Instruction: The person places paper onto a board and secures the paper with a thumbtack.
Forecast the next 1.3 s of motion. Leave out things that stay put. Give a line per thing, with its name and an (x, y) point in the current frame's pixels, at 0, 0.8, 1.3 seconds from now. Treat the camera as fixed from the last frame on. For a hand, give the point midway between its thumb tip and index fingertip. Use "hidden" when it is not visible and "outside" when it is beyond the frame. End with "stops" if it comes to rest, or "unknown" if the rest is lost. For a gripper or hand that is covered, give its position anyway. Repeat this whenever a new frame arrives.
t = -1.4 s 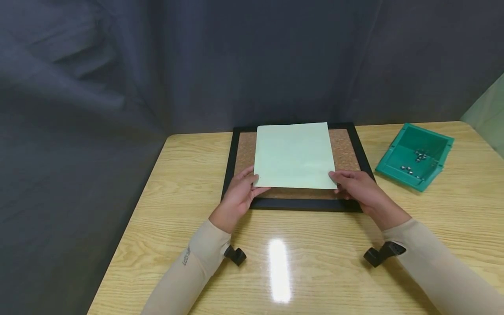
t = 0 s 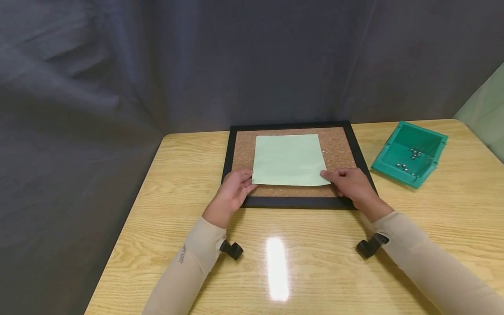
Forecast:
left hand: (257, 170) (257, 169) (274, 154)
right hand: (334, 180) (336, 176) (303, 164)

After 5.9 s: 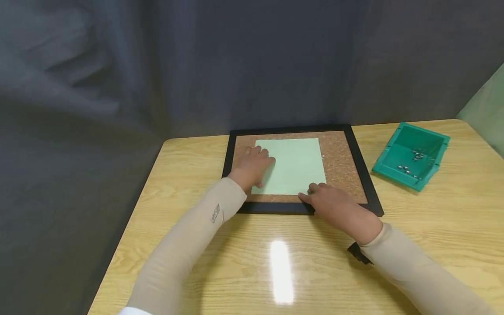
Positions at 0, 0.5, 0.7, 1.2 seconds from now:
left hand: (272, 173) (278, 206) (277, 210) (276, 212)

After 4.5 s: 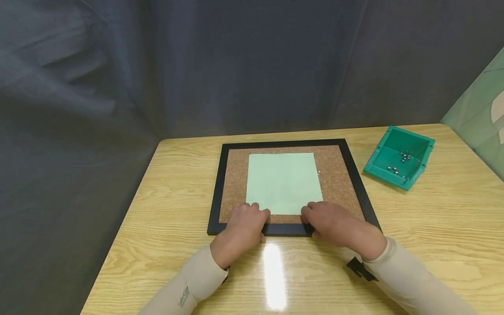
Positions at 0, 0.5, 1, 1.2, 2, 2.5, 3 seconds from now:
left hand: (272, 231) (273, 236) (262, 207) (256, 191) (270, 198) unknown

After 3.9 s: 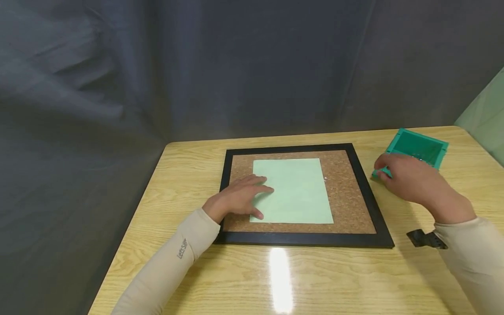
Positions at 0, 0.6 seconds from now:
right hand: (381, 173) (398, 166)

